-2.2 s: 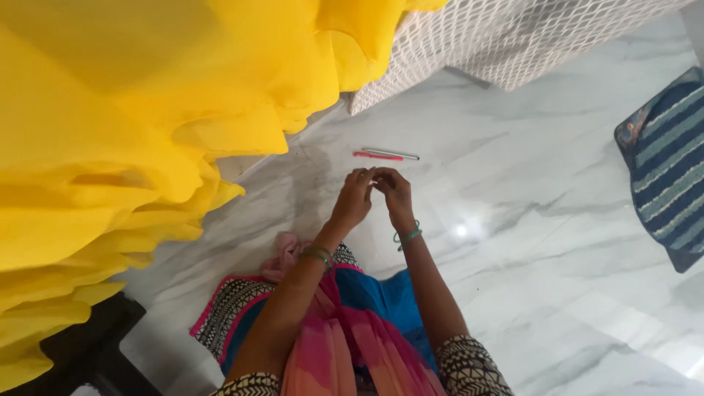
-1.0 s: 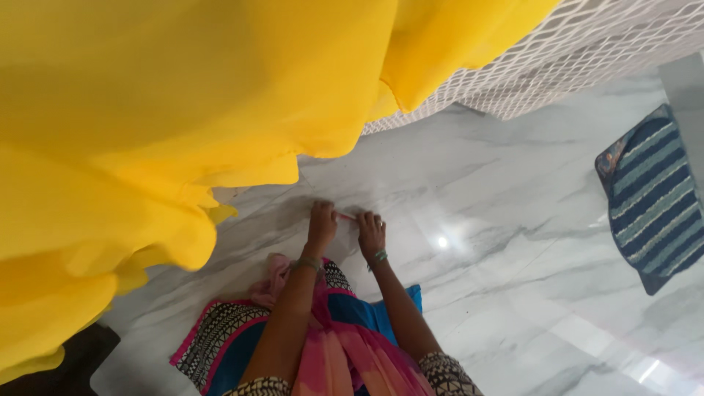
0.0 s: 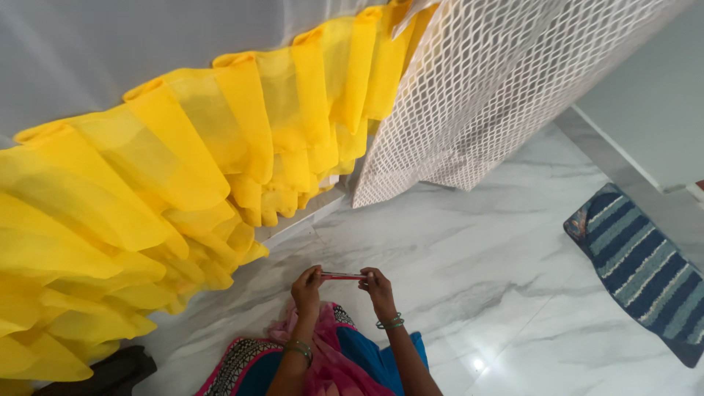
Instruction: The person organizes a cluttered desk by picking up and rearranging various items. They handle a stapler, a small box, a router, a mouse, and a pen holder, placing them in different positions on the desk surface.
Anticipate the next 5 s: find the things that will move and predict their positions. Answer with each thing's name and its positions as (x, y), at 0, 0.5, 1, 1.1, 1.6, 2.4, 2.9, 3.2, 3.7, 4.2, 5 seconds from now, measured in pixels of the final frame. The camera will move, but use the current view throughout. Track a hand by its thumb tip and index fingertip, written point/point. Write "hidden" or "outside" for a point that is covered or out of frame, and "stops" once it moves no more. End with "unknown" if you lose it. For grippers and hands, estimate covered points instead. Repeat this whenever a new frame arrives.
red pen and silver pencil: (343, 276) (351, 275) (346, 271) (345, 268) (348, 247) (348, 226) (340, 222) (334, 203) (309, 152) (215, 84) (217, 63)
left hand: (319, 269)/(319, 263) (325, 269)/(322, 266) (313, 275)/(312, 273) (310, 274)/(310, 272) (310, 257)/(312, 252) (305, 246)/(304, 239) (293, 247)/(284, 235) (271, 229)/(258, 215) (185, 189)/(164, 174) (110, 106)/(67, 72) (150, 181)/(101, 163)
right hand: (369, 273)/(361, 272) (382, 273)/(383, 272) (381, 269)/(385, 267) (381, 265)/(384, 264) (387, 243)/(390, 240) (388, 214)/(391, 209) (382, 199)/(384, 196) (384, 171)/(388, 166) (372, 107)/(377, 97) (241, 29)/outside (227, 155)/(234, 103)

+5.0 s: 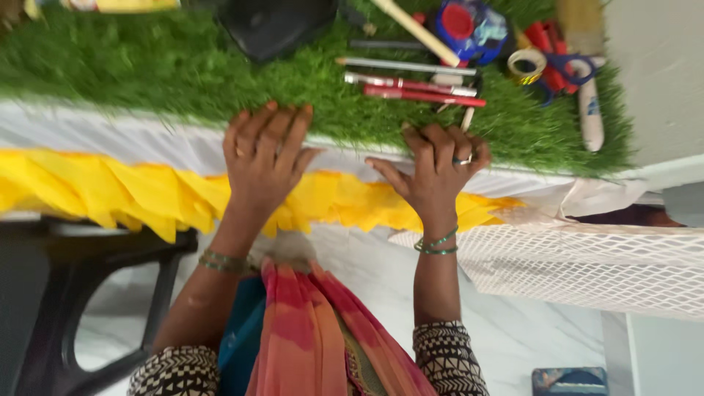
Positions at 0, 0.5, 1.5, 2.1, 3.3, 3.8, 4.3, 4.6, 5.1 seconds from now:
black plastic stool: (49, 303) (49, 303) (49, 303) (49, 303) (92, 298) (106, 333) (139, 358) (157, 375) hidden
left hand: (319, 140)/(306, 112) (307, 125)/(317, 120) (324, 124)/(317, 102) (292, 156)/(298, 136) (86, 242)/(30, 238) (104, 280)/(52, 264) (146, 313)/(99, 288) (201, 334)/(149, 299) (172, 263)/(151, 228)
right hand: (372, 156)/(408, 133) (392, 158)/(422, 144) (399, 143)/(452, 141) (323, 267)/(358, 247) outside (339, 388)/(341, 381) (354, 357)/(353, 351) (336, 340)/(322, 322) (231, 305)/(233, 299)

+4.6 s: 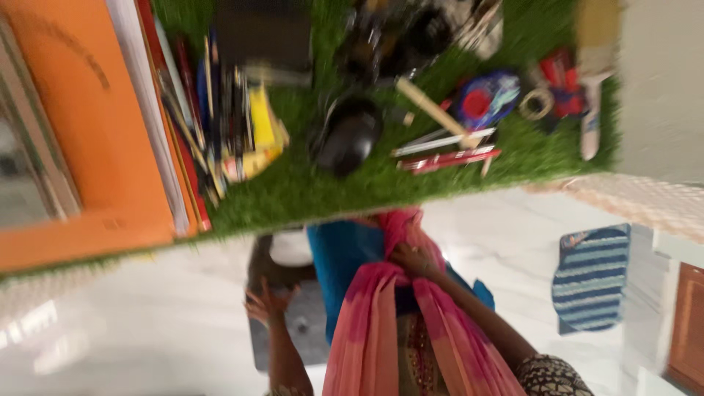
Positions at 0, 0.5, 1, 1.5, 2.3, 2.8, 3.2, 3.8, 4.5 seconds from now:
left hand: (303, 283)/(260, 267) (272, 245)/(246, 222) (230, 200)/(219, 191) (208, 219)/(212, 217) (267, 318)/(268, 307) (338, 218)/(335, 204) (361, 143)/(335, 113) (360, 153)/(338, 123) (460, 186)/(470, 174)
right hand: (398, 269)/(384, 259) (321, 264)/(320, 259) (294, 276)/(292, 267) (306, 259)/(302, 246) (377, 309)/(378, 306) (345, 224)/(347, 223) (371, 212)/(388, 205) (400, 173)/(410, 168) (556, 159)/(564, 154)

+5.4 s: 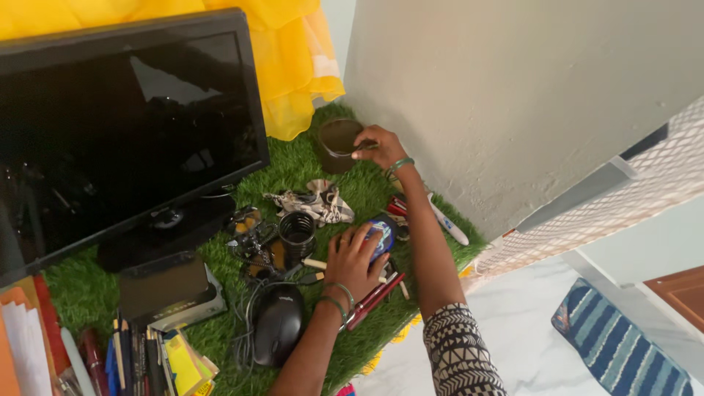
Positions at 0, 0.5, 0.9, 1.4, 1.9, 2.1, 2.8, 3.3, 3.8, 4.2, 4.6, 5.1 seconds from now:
brown plastic cup: (339, 144) (375, 137) (379, 139) stops
black metal pen holder with figurine: (280, 236) (280, 236) (280, 236) (280, 236) (276, 241) (280, 236) (314, 132) (314, 130) (324, 124) (326, 123) (330, 119) (334, 116)
right hand: (355, 157)/(359, 144) (369, 145)/(388, 143) (370, 148)/(388, 147) (342, 158)/(345, 151) (294, 254)/(277, 214) (301, 245)/(282, 206) (330, 143)/(324, 109) (327, 140)/(324, 107) (335, 130)/(335, 100) (339, 126)/(337, 98) (342, 123)/(340, 99) (346, 119)/(345, 101)

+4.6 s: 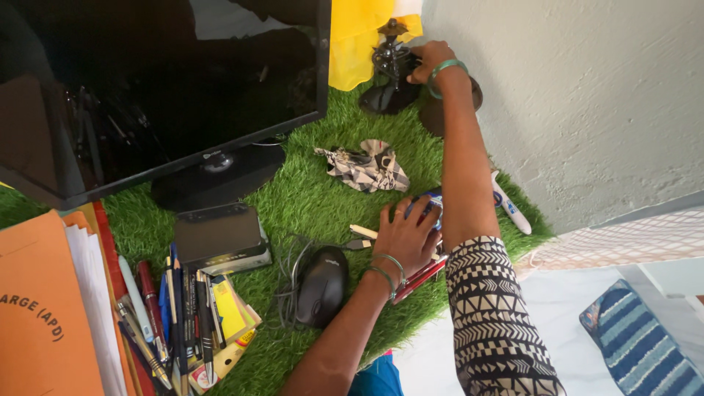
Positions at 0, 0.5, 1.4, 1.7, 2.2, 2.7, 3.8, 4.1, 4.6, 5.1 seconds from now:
black metal pen holder with figurine: (398, 74) (404, 70) (402, 76) (402, 76) (402, 76) (398, 75) (397, 71) (393, 69) (409, 83) (409, 83)
left hand: (436, 235)/(436, 210) (435, 235)/(436, 208) (439, 232)/(437, 209) (439, 232)/(437, 209) (438, 234)/(436, 210) (438, 235)/(435, 212) (436, 234)/(436, 209) (437, 228)/(435, 203) (435, 215)/(434, 193) (276, 299)/(273, 289)
right hand: (411, 80)/(414, 51) (416, 76)/(419, 54) (445, 123)/(442, 70) (452, 128)/(443, 77) (425, 100)/(431, 60) (409, 82)/(420, 70) (417, 93)/(422, 77) (404, 88)/(409, 63) (339, 225)/(334, 204) (355, 272)/(358, 253)

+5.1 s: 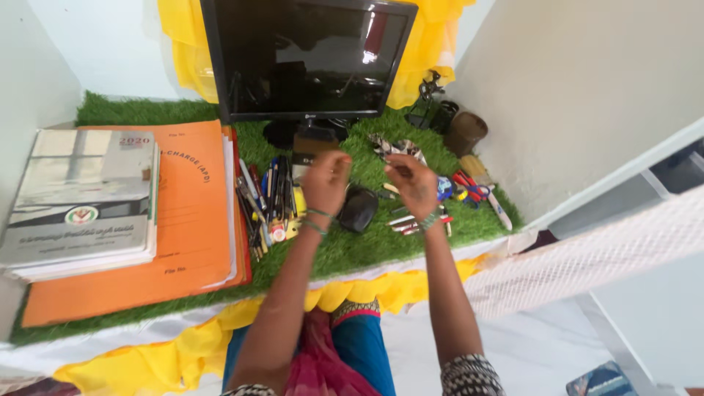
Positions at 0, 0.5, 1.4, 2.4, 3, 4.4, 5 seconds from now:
black and grey D-Link box: (311, 148) (311, 148) (317, 151) (315, 135) (210, 82) (171, 86) (177, 91)
left hand: (348, 160)/(346, 157) (281, 183)/(277, 175) (305, 143)/(301, 143) (296, 136)/(294, 134) (175, 63)/(189, 78) (147, 89)/(153, 87) (147, 101)/(147, 87)
right hand: (387, 168)/(390, 158) (347, 198)/(350, 186) (325, 155)/(335, 135) (332, 148)/(336, 132) (237, 94)/(234, 71) (193, 95)/(195, 74) (196, 109)/(203, 77)

